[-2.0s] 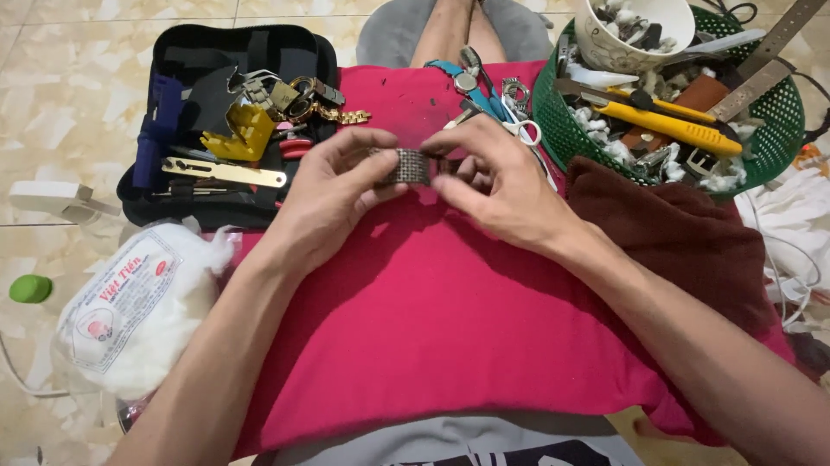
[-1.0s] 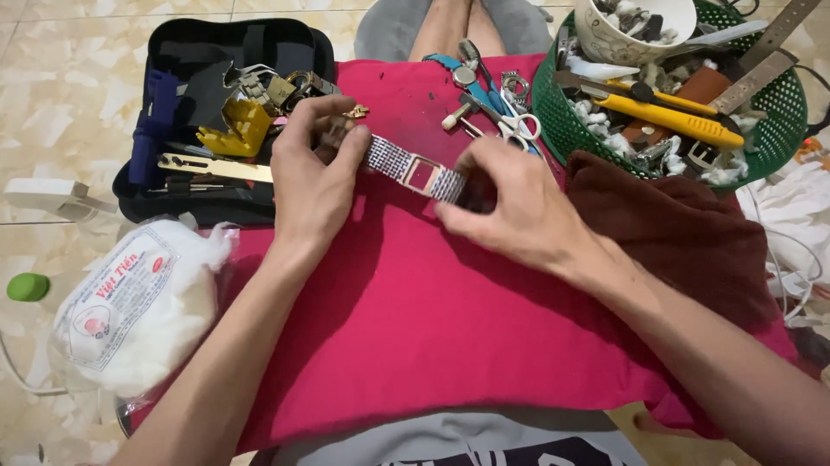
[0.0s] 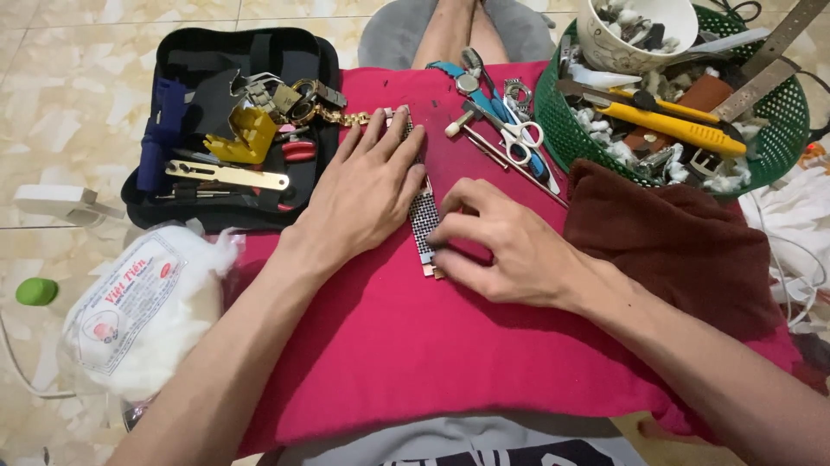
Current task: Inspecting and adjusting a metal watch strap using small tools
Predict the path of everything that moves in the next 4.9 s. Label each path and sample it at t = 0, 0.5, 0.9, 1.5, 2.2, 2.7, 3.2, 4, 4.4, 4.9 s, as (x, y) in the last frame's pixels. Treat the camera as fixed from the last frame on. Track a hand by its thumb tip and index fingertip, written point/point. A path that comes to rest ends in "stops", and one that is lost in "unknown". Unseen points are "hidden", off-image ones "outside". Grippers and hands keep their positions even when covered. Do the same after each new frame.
small white-handled scissors: (515, 136) (515, 136) (515, 136) (522, 121) (528, 127) (534, 132) stops
left hand: (417, 173)/(415, 126) (422, 170)/(405, 118) (423, 166)/(413, 125) (422, 166)/(425, 141) (420, 177)/(422, 147) (435, 190)/(429, 145) (330, 144)/(318, 109) (292, 126)/(277, 111) (345, 140)/(339, 71) (394, 144)/(408, 122)
right hand: (444, 258)/(435, 245) (444, 272)/(439, 265) (453, 218)/(447, 213) (484, 179)/(510, 155) (467, 184)/(482, 135) (470, 185)/(462, 171) (456, 192)/(449, 178) (456, 193)/(450, 177) (470, 180)/(456, 162) (450, 106)/(436, 115)

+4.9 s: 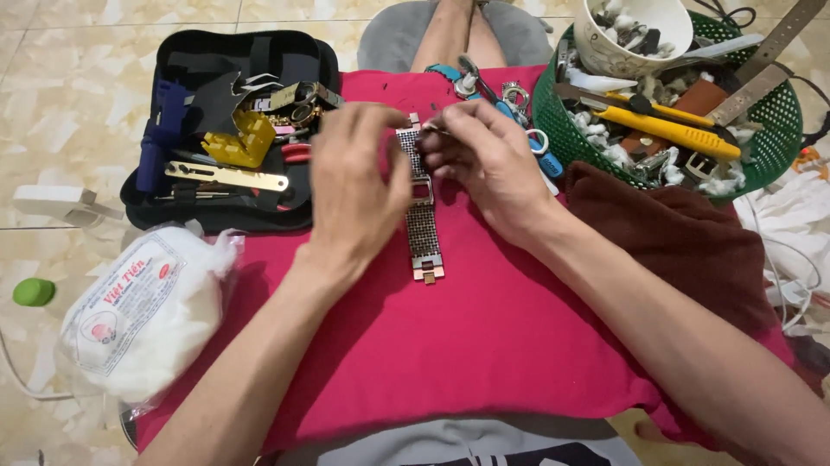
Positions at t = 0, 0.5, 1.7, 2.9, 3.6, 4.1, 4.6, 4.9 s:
bunch of gold and silver watches: (305, 106) (306, 108) (421, 140) (467, 134) (452, 137) (477, 126) (626, 148) (716, 161)
left hand: (392, 144)/(407, 122) (371, 153)/(367, 135) (385, 109)/(393, 105) (464, 147)/(463, 107) (474, 177)/(454, 133) (496, 100)/(495, 88) (612, 136)/(642, 98) (708, 148)/(758, 115)
right hand: (448, 107)/(435, 116) (431, 139)/(431, 147) (460, 118)/(452, 140) (504, 108)/(489, 132) (531, 112)/(494, 109) (456, 193)/(480, 170) (467, 208)/(462, 187) (446, 192)/(467, 168)

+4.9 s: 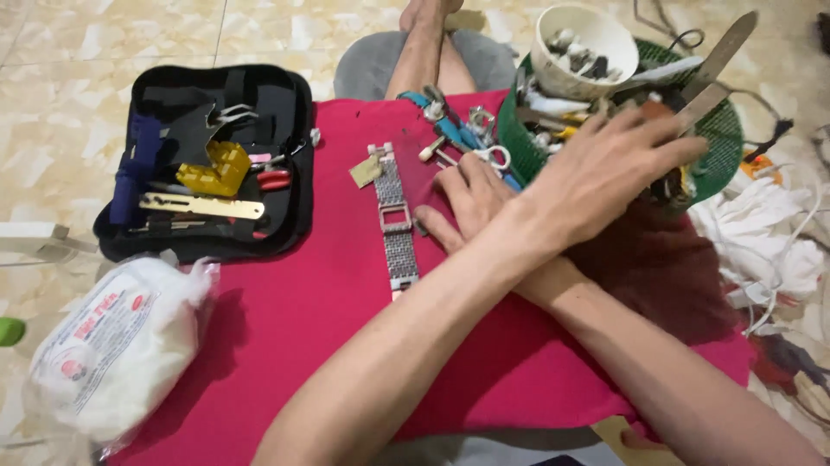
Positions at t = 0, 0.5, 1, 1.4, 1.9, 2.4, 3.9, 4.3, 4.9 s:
bunch of gold and silver watches: (665, 179) (650, 183) (615, 168) stops
small white-handled scissors: (490, 157) (490, 157) (490, 157) (490, 157) (490, 157) (490, 157) (457, 146) (483, 156) (465, 157)
left hand: (660, 166)/(701, 136) (624, 171)/(630, 141) (596, 163)/(615, 165) (580, 148)/(572, 139) (523, 159)/(531, 129) (415, 226)/(394, 178) (416, 175)/(420, 144) (416, 174)/(431, 165) (350, 173)/(351, 160)
right hand: (422, 210)/(441, 187) (425, 210)/(440, 184) (419, 219)/(444, 189) (427, 214)/(444, 187) (447, 214)/(450, 191) (443, 181)/(430, 177) (468, 165)/(462, 157) (424, 186)/(422, 177) (465, 186)/(478, 182)

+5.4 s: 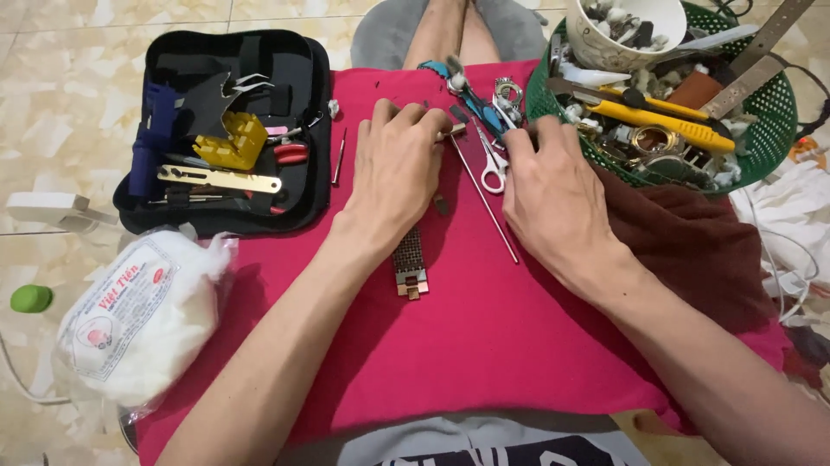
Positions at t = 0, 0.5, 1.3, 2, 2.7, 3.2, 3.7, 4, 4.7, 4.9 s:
curved metal tweezers: (464, 91) (468, 92) (485, 92) (467, 97) (492, 99) (453, 127) (431, 142) (434, 145) (434, 138) (435, 135)
small white cotton wad: (333, 109) (333, 109) hidden hidden hidden hidden (388, 106) (395, 113) (403, 111) (407, 105)
left hand: (435, 146)/(446, 129) (460, 176)/(460, 141) (365, 131)/(364, 104) (354, 115)/(353, 95) (346, 106)/(340, 110) (364, 107)/(366, 95) (374, 98)/(393, 93) (382, 102)/(396, 98) (356, 112)/(350, 69) (406, 132)/(395, 101)
right hand: (518, 164)/(511, 146) (522, 166)/(514, 151) (527, 161)/(524, 131) (513, 159)/(512, 132) (531, 162)/(520, 132) (471, 167)/(465, 142) (449, 169)/(442, 136) (446, 154)/(433, 138) (452, 156)/(441, 141) (454, 159)/(449, 138)

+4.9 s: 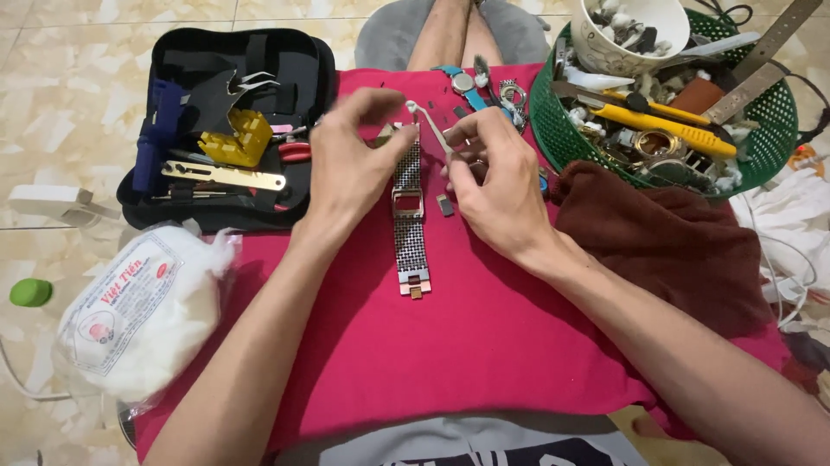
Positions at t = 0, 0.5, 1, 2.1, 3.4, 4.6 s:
small white cotton wad: (411, 106) (363, 101) (402, 117) stops
left hand: (409, 133)/(398, 103) (354, 113)/(363, 91) (392, 122)/(394, 99) (372, 109)/(375, 100) (402, 115)/(399, 102) (400, 126)/(402, 110)
right hand: (457, 160)/(452, 140) (462, 154)/(453, 140) (450, 162)/(444, 142) (460, 158)/(451, 146) (458, 159)/(447, 138) (448, 166)/(437, 148)

